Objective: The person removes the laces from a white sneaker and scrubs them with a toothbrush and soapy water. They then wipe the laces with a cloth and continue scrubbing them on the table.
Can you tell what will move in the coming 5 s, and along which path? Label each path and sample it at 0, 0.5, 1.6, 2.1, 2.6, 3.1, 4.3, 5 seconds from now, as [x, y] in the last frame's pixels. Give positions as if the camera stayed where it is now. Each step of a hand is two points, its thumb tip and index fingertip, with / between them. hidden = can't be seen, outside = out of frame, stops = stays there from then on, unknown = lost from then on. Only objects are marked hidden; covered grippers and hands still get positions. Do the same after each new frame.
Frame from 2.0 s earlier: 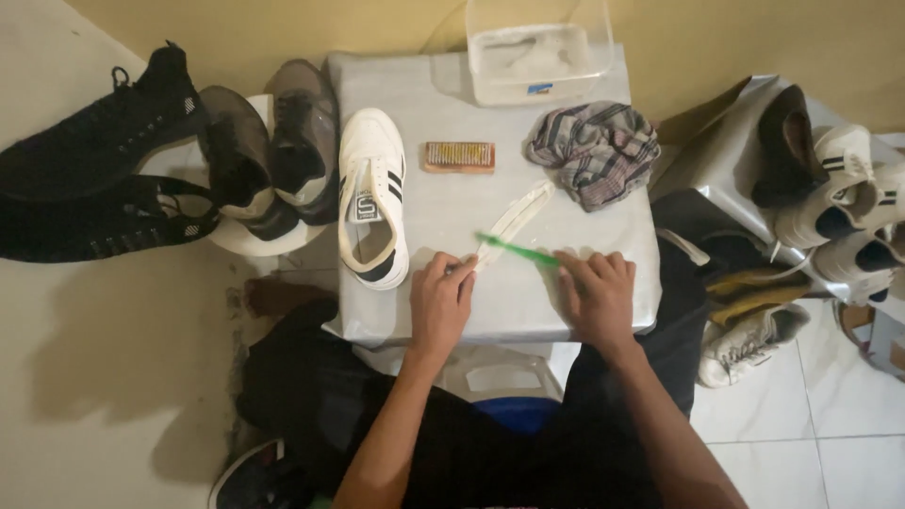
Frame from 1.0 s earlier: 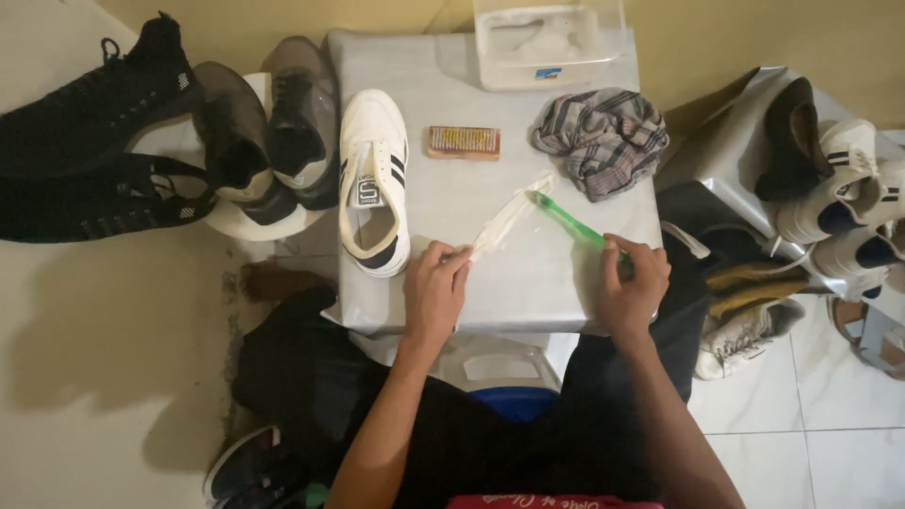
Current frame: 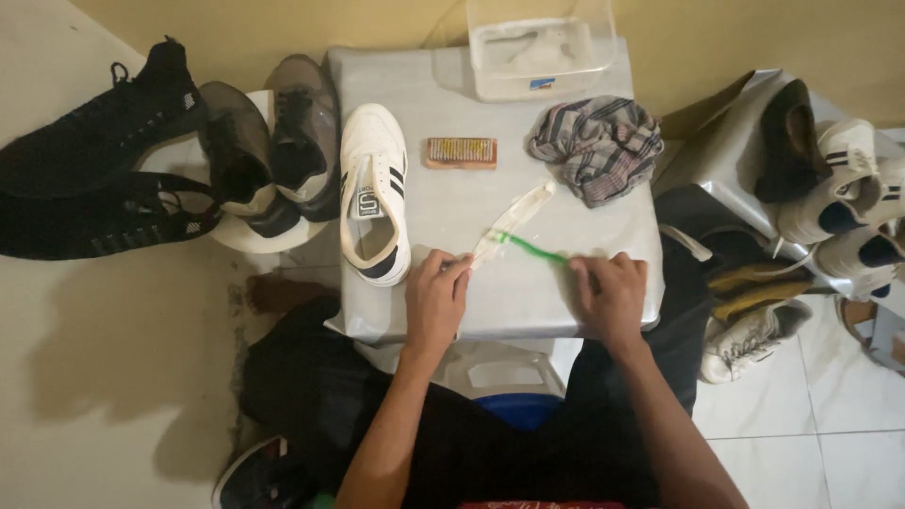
right hand: [570, 265]/[573, 264] [570, 265]/[576, 259] [574, 270]/[570, 260] [553, 273]/[554, 262] [560, 275]/[561, 271] [566, 267]/[566, 259] [561, 270]/[564, 269] [590, 276]/[581, 248]

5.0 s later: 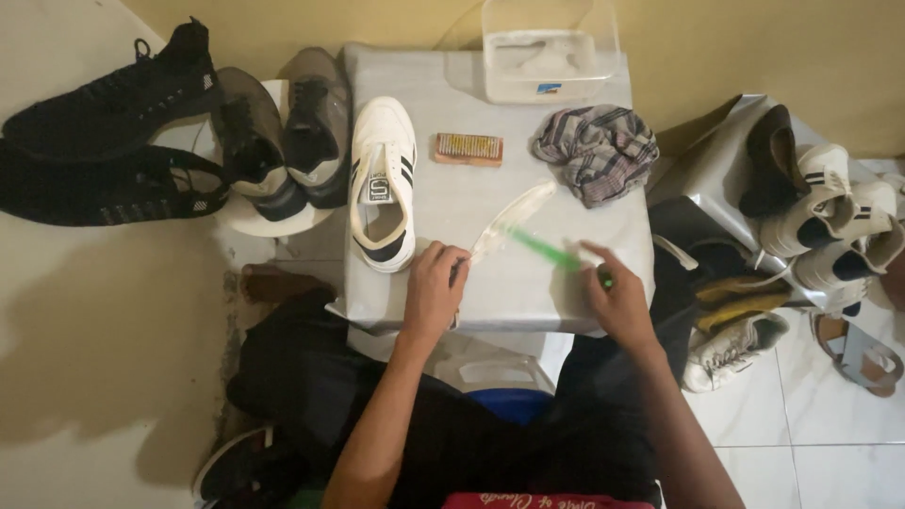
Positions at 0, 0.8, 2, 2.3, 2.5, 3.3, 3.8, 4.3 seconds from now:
green toothbrush: [557, 256] [550, 260] [553, 260] [526, 269] [529, 270] [540, 269] [554, 267] [559, 253]
right hand: [589, 270]/[581, 244] [581, 269]/[570, 267] [570, 276]/[574, 287] [546, 283]/[540, 279] [543, 286]/[545, 292] [557, 277]/[560, 288] [575, 283]/[581, 300] [574, 269]/[573, 277]

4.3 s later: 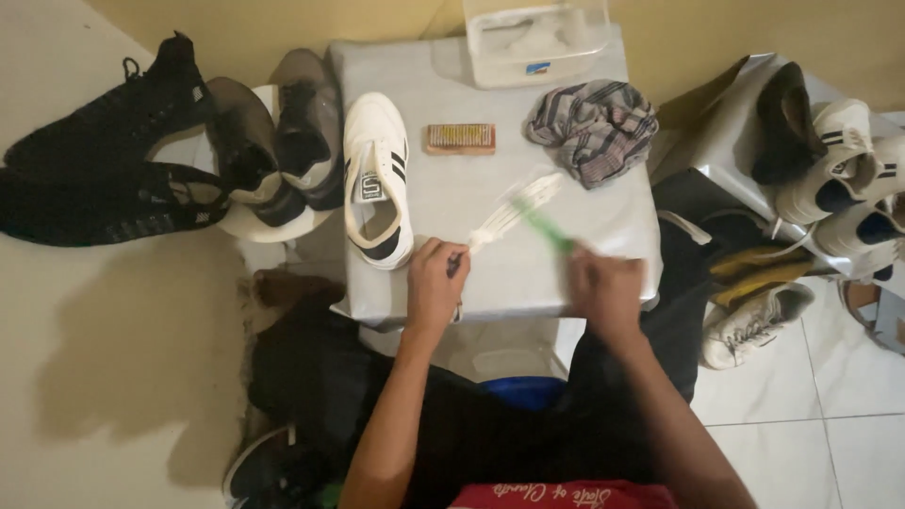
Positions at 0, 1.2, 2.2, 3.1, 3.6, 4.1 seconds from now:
green toothbrush: [559, 239] [564, 243] [600, 214] [605, 216] [599, 223] [593, 218]
white shoelace: [512, 209] [516, 212] [508, 217] [528, 90] [538, 25] [535, 48]
left hand: [466, 254]/[466, 252] [466, 257]/[467, 253] [458, 273]/[452, 272] unknown
right hand: [575, 254]/[574, 262] [583, 269]/[579, 265] [627, 236]/[617, 235] [627, 243]/[622, 235] [623, 246]/[617, 238] [621, 238]/[617, 236]

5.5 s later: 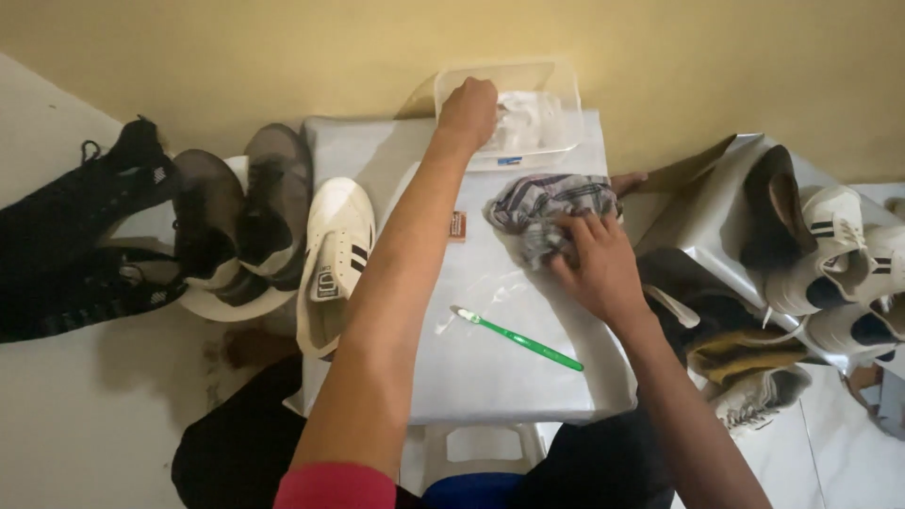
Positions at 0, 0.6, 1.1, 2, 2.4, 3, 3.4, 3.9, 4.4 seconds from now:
white shoelace: [502, 113] [470, 96] [520, 79] [484, 119] [460, 126] [467, 171] [463, 200] [459, 197] [490, 193]
plaid cloth: [552, 212] [553, 184] [495, 170] [484, 164] [470, 158] [478, 163] [468, 167] [466, 164] [493, 179]
left hand: [484, 113]/[484, 113] [463, 43]/[479, 55] [521, 58]/[519, 69] [469, 139]/[465, 149] [450, 158]/[441, 182] [467, 213]/[446, 234] [458, 279]/[436, 301] [445, 285]/[428, 306] [426, 235]/[433, 239]
right hand: [548, 258]/[559, 225] [590, 180]/[583, 159] [526, 140]/[506, 133] [492, 116]/[473, 123] [470, 121]/[459, 127] [451, 110]/[455, 119] [455, 109]/[462, 118] [481, 99]/[473, 103] [527, 131]/[518, 136]

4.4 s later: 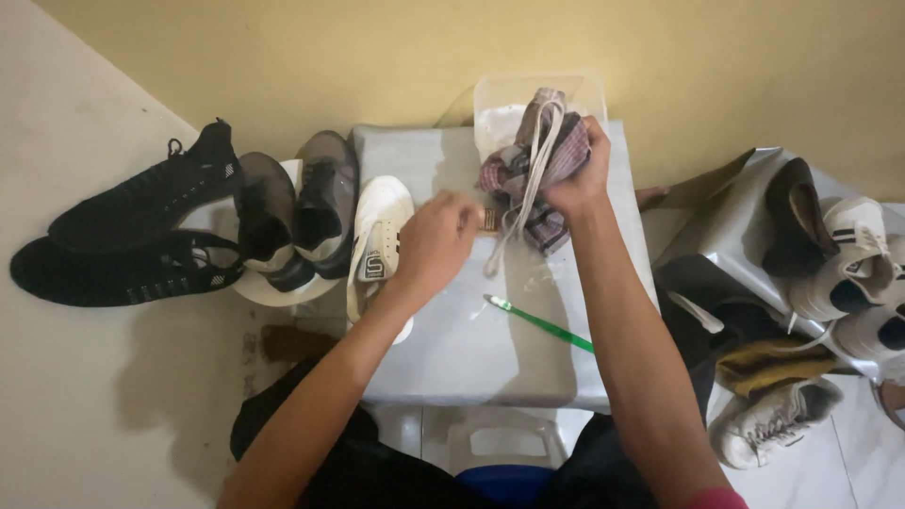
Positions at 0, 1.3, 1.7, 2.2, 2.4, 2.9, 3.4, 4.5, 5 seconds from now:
white shoelace: [533, 177] [527, 192] [492, 202] [493, 199] [535, 189] [503, 193] [504, 194] [499, 186] [506, 202]
plaid cloth: [534, 167] [561, 195] [560, 199] [557, 199] [572, 197] [559, 194] [558, 199] [553, 185] [539, 177]
left hand: [477, 210]/[481, 216] [458, 149]/[456, 163] [424, 227]/[437, 212] [493, 175]/[498, 172] [541, 215]/[525, 211] [517, 267]/[513, 264] [510, 265]/[504, 248] [547, 107]/[567, 74] [532, 137]/[535, 137]
right hand: [570, 121]/[562, 124] [623, 143]/[589, 149] [641, 173]/[624, 177] [616, 178]/[599, 178] [636, 172]/[611, 170] [617, 184]/[609, 177] [592, 184]/[589, 163] [544, 170]/[540, 158] [528, 151]/[522, 142]

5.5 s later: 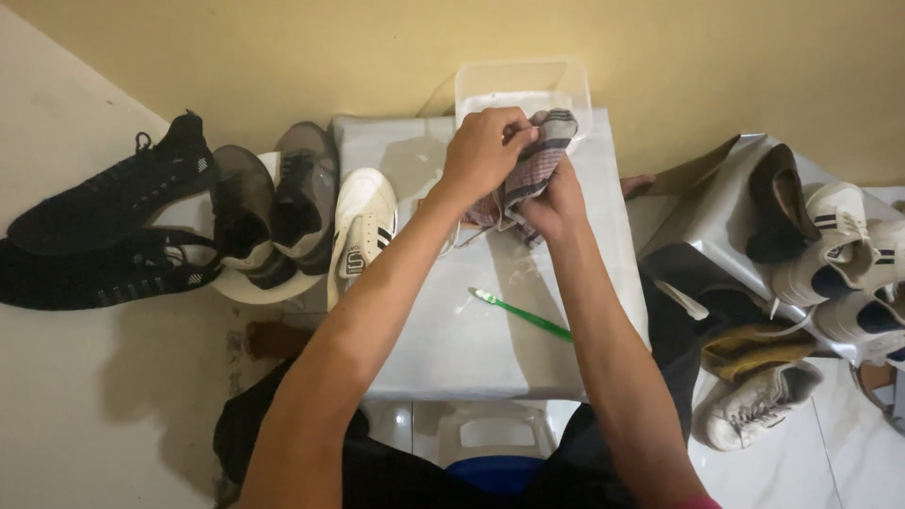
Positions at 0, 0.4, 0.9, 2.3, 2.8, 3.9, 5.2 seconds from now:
white shoelace: [498, 206] [496, 211] [475, 183] [434, 220] [524, 154] [455, 156] [568, 202]
plaid cloth: [530, 171] [530, 177] [523, 168] [529, 165] [518, 154] stops
left hand: [532, 136]/[530, 138] [522, 137]/[535, 139] [568, 252]/[559, 261] [505, 154]/[495, 147] [533, 172]/[528, 197] [477, 158]/[479, 156] [560, 314]/[530, 342]
right hand: [508, 151]/[499, 144] [512, 151]/[501, 146] [533, 125]/[521, 124] [535, 115]/[514, 119] [523, 103]/[505, 107] [526, 102]/[516, 105] [548, 96]/[546, 100]

